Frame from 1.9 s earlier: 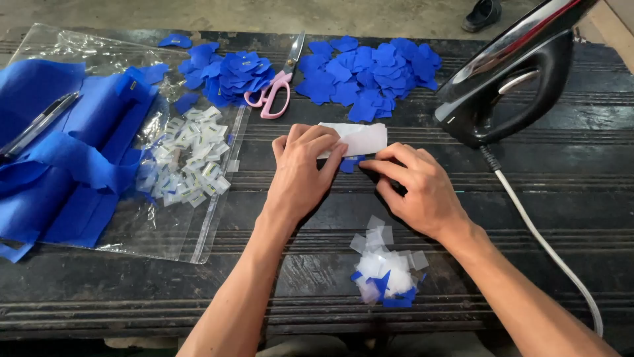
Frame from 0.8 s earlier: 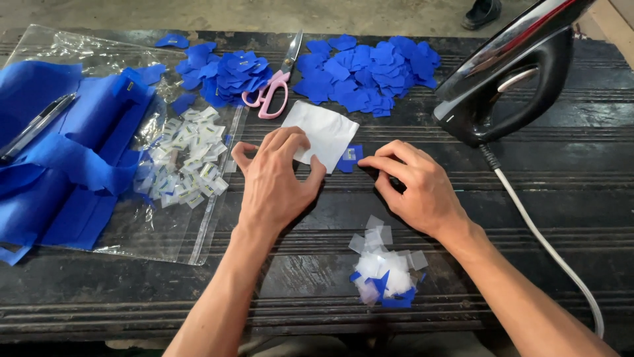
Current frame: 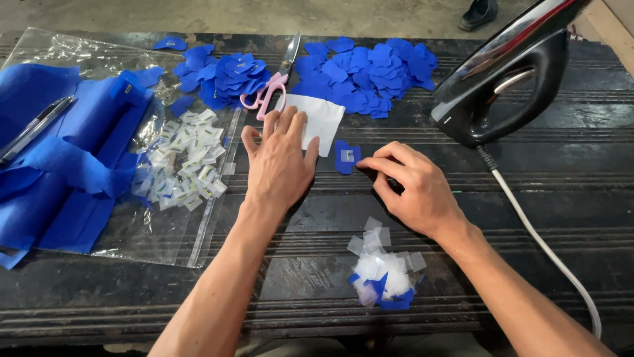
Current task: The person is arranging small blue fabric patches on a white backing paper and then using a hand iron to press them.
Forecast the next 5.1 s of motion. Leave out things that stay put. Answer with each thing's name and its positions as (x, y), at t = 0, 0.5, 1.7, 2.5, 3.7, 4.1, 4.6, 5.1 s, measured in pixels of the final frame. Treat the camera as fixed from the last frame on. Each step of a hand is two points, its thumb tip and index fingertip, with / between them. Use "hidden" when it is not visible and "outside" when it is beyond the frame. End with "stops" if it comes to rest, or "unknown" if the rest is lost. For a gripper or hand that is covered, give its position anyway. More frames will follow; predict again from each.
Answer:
white backing paper: (310, 124) (298, 119) stops
small clear label film: (347, 156) (347, 156) (346, 156) (347, 156) (348, 156) (348, 156) (354, 152) (362, 180)
left hand: (316, 142)/(305, 124) (341, 154)/(342, 131) (342, 170)/(342, 148) stops
right hand: (377, 167)/(362, 165) (375, 169)/(361, 164) (351, 159)/(351, 153) (352, 158)/(353, 156) (353, 156)/(357, 157) (354, 155)/(357, 154) (358, 147)/(360, 148) (370, 174)/(373, 176)

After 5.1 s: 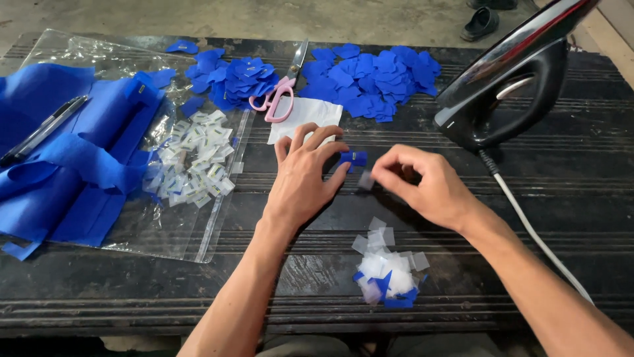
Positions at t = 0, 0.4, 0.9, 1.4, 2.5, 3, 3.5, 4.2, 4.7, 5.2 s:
small blue fabric patch: (353, 160) (354, 150) (349, 149) (350, 144) (334, 144) (347, 149) (346, 147) (244, 53) (205, 64) (205, 64)
small clear label film: (367, 179) (370, 222) stops
left hand: (345, 167)/(346, 152) (347, 159)/(348, 147) (348, 157)/(350, 138) (339, 151)/(335, 110) (334, 152)/(332, 127) (342, 157)/(339, 134) (338, 147)/(334, 140) (227, 50)/(237, 53) (251, 77)/(256, 73) (332, 140)/(331, 134)
right hand: (374, 174)/(377, 176) (374, 212)/(376, 214) (360, 144)/(359, 119) (355, 146)/(362, 126) (371, 129)/(375, 105) (351, 146)/(350, 147) (356, 150)/(355, 152) (359, 146)/(359, 151) (359, 147)/(358, 151) (366, 137)/(361, 138)

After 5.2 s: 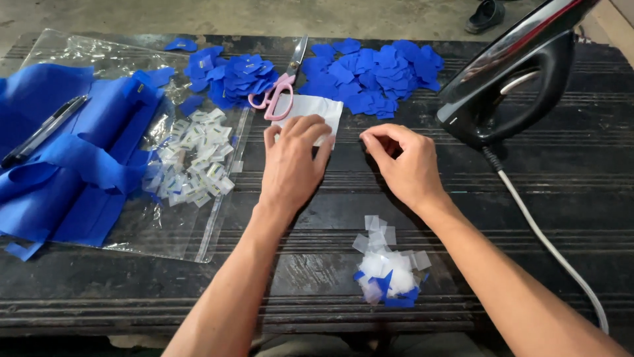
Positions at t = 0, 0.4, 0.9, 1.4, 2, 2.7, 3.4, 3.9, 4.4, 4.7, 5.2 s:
small blue fabric patch: hidden hidden (361, 107) (353, 142) (351, 156) stops
small clear label film: hidden hidden hidden hidden hidden hidden hidden hidden hidden (211, 149) (227, 137)
left hand: (332, 140)/(330, 134) (331, 140)/(329, 135) (330, 140)/(328, 135) (328, 140)/(328, 134) (330, 144)/(332, 141) (292, 141)/(295, 131) (222, 151)/(220, 154) (216, 145)/(216, 147) (221, 149)/(222, 146) (214, 150)/(215, 148) (236, 126)/(242, 122)
right hand: (366, 136)/(361, 137) (353, 114)/(360, 103) (354, 110)/(353, 105) (362, 147)/(358, 147) (360, 157)/(359, 148) (361, 153)/(359, 144) stops

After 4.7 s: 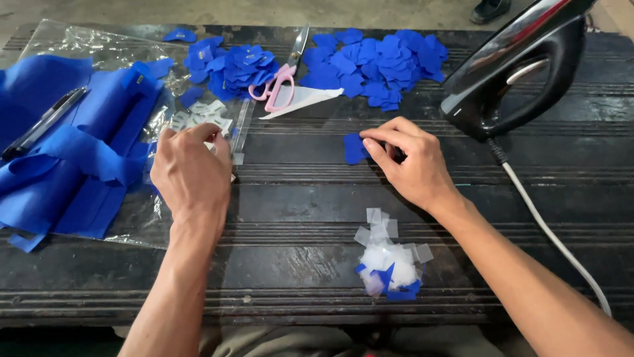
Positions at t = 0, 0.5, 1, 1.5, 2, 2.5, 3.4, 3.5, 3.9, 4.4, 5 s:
white backing paper: (302, 99) (302, 99) (302, 99) (306, 112) stops
small clear label film: (211, 140) (226, 127) (354, 138) (365, 131) (363, 132) (358, 138) stops
left hand: (213, 140)/(215, 138) (235, 115)/(242, 112) (347, 142)/(348, 131) (339, 130)/(315, 109) (354, 142)/(356, 118) (356, 140)/(354, 127) (357, 142)/(355, 130) (360, 143)/(357, 125) (353, 139)/(350, 124) (365, 145)/(360, 134) (355, 140)/(358, 134)
right hand: (366, 140)/(362, 136) (365, 143)/(363, 134) (361, 140)/(357, 128) (369, 133)/(372, 136) (368, 133)/(371, 133) (362, 139)/(363, 136) (362, 148)/(366, 142) (363, 145)/(367, 140) (359, 154)/(362, 152) (365, 146)/(366, 141) (364, 145)/(364, 131)

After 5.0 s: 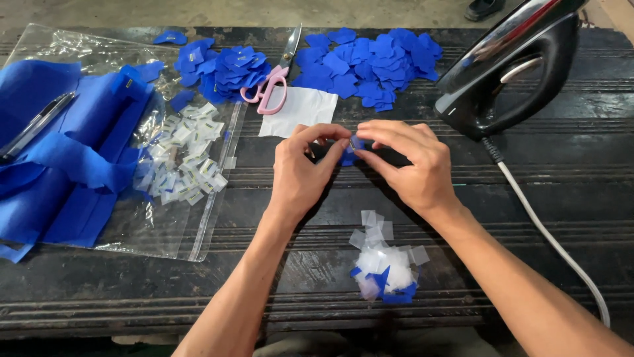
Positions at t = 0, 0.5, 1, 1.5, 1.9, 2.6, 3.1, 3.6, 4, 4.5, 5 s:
left hand: (348, 142)/(350, 135) (337, 138)/(345, 129) (339, 158)/(338, 147) (340, 159)/(341, 143) stops
right hand: (357, 146)/(356, 133) (357, 147)/(359, 145) (350, 153)/(349, 148) (351, 152)/(349, 148) (354, 151)/(353, 135) stops

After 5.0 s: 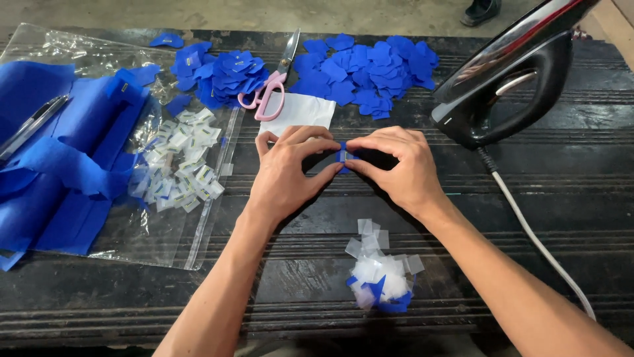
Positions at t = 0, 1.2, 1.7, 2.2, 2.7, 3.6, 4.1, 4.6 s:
white backing paper: (297, 118) (297, 118) (297, 118) (296, 117) (297, 128) (351, 138) (351, 146) (349, 151)
left hand: (337, 168)/(339, 150) (337, 168)/(339, 151) (337, 168)/(339, 151) (333, 156)/(333, 132) (309, 159)/(305, 129) (343, 149)/(342, 137) (319, 155)/(321, 145) (318, 156)/(318, 145)
right hand: (348, 160)/(349, 143) (348, 161)/(349, 143) (350, 159)/(352, 139) (353, 160)/(357, 141) (354, 159)/(357, 138) (387, 129)/(366, 130) (387, 126)/(371, 129) (371, 154)/(377, 143)

